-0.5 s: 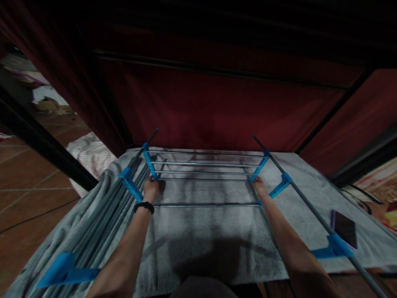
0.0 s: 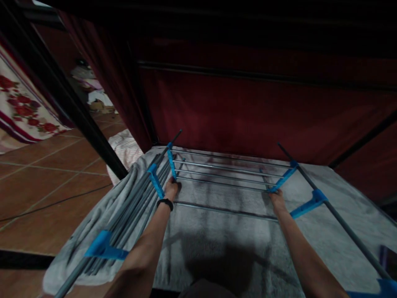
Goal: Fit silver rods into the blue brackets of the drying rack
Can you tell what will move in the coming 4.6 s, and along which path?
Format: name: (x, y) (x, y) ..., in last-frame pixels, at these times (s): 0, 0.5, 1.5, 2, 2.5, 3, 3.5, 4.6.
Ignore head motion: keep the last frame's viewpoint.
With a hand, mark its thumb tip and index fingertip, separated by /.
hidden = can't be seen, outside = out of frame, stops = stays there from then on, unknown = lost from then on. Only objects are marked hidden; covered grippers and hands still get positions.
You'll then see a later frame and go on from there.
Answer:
silver rod: hidden hidden hidden hidden hidden (253, 156) (215, 214) (223, 215)

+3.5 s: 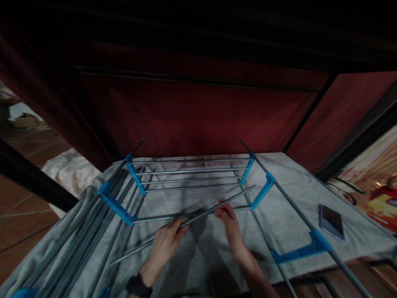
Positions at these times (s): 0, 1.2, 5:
silver rod: (189, 222) (198, 220) (158, 197)
left hand: (184, 228)/(185, 225) (154, 229)/(156, 224) (187, 206)/(189, 204)
right hand: (221, 212)/(221, 207) (255, 212)/(256, 213) (210, 242)/(208, 239)

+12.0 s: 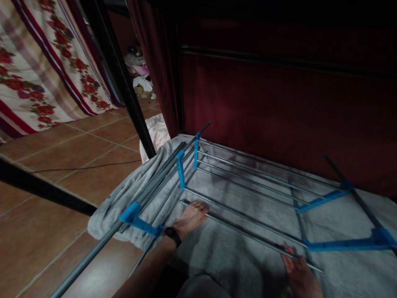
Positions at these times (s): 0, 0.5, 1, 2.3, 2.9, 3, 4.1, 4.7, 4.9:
silver rod: (243, 232) (240, 231) (236, 226) (232, 224) stops
left hand: (208, 217)/(210, 216) (210, 220)/(211, 216) (212, 221)/(212, 217) (209, 221)/(210, 215) (216, 224)/(218, 220) (216, 224)/(218, 220) (222, 227)/(223, 222) (215, 223)/(219, 219) (214, 222)/(217, 218)

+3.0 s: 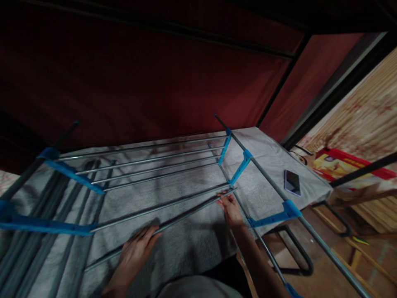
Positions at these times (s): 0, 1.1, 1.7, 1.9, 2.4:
left hand: (157, 236)/(159, 229) (164, 233)/(167, 225) (157, 235)/(161, 227) (154, 236)/(158, 227) (143, 238)/(147, 230)
right hand: (223, 197)/(225, 195) (217, 201)/(221, 197) (219, 199)/(221, 197) (223, 195)/(224, 194) (235, 190)/(236, 192)

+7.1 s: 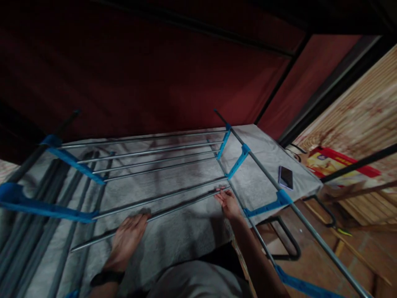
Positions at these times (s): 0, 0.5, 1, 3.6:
silver rod: (163, 214) (166, 212) (169, 212) (183, 208)
left hand: (145, 223)/(149, 217) (152, 224)/(154, 217) (155, 224)/(158, 218) (105, 219)/(89, 210)
right hand: (222, 191)/(223, 190) (225, 186)/(225, 186) (229, 186)/(229, 186) unknown

